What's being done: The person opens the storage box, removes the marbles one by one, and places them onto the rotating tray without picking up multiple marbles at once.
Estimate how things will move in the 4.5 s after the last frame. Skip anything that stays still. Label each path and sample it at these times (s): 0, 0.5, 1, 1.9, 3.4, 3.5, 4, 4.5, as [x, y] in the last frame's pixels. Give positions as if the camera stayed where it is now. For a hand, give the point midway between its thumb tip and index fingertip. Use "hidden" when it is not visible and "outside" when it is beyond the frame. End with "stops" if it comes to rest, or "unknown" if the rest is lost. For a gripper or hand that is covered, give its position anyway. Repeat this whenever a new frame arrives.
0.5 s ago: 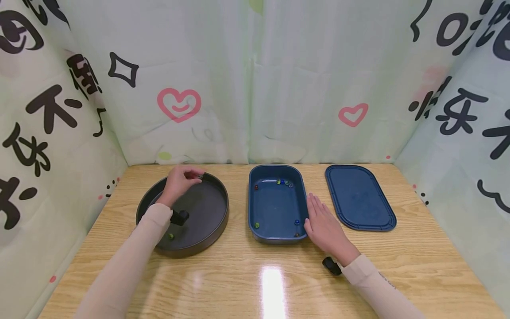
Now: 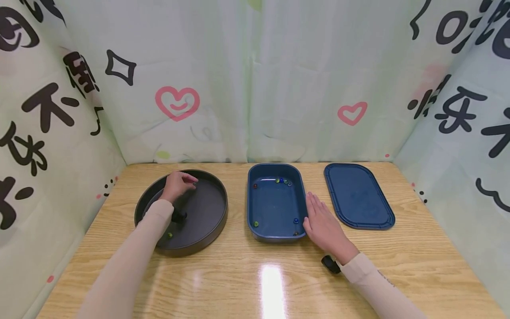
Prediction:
clear blue-tinted marble: [195, 186] [195, 187] [188, 237] stops
left hand: [203, 184] [203, 187] [201, 187] [222, 172] [295, 172] [296, 172] [297, 176] [296, 180]

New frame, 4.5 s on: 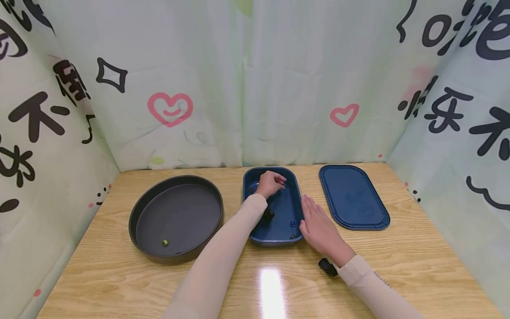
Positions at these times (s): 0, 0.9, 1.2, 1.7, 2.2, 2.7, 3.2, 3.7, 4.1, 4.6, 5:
clear green-swirl marble: hidden hidden hidden hidden hidden [285, 189] [286, 193] [286, 194] [288, 184] [286, 180] [257, 185]
left hand: [292, 183] [293, 190] [294, 195] [290, 186] [290, 184] [291, 187] [293, 190] [294, 191] [296, 184] [292, 181] [265, 187]

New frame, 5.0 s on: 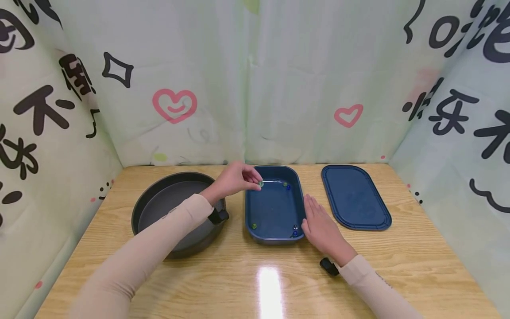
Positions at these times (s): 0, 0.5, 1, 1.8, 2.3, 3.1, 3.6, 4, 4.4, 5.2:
clear green-swirl marble: [261, 183] [222, 189] [205, 190] [186, 194] stops
left hand: [268, 185] [231, 191] [213, 191] [196, 193] [195, 194] [212, 182] [247, 181] [277, 187] [292, 191] [303, 204]

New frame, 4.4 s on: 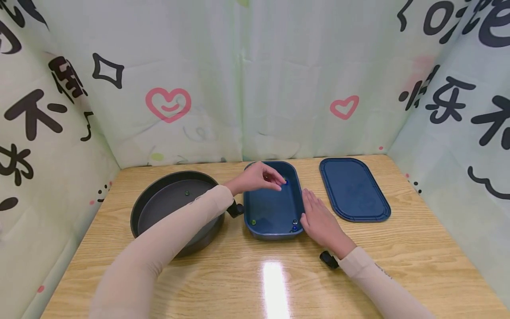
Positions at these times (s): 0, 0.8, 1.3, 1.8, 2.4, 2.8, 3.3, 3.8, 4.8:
clear white-swirl marble: [294, 222] [294, 222] [294, 222] [294, 222] [294, 223] [293, 222] [295, 223] [293, 217] [279, 184]
left hand: [289, 187] [301, 200] [302, 210] [302, 216] [301, 221] [300, 220] [301, 222] [300, 216] [284, 186]

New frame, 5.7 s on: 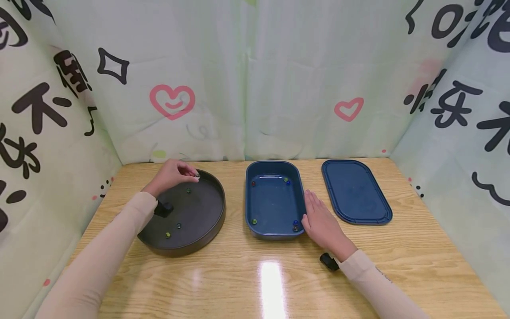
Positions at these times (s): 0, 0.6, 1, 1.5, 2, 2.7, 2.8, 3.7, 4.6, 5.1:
clear white-swirl marble: [198, 175] [191, 197] stops
left hand: [207, 177] [200, 197] [200, 199] [205, 183] [242, 179] [291, 185] [293, 186] [301, 210] [303, 222] [300, 222]

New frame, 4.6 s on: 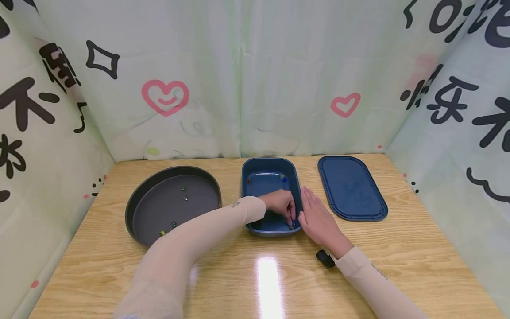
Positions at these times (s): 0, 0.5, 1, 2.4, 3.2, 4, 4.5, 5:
dark blue marble: [292, 222] [290, 221] [287, 213] [229, 176] [192, 184] [196, 189] [201, 197] [201, 197]
left hand: [299, 220] [297, 219] [294, 212] [238, 177] [201, 185] [205, 187] [205, 184] [226, 174]

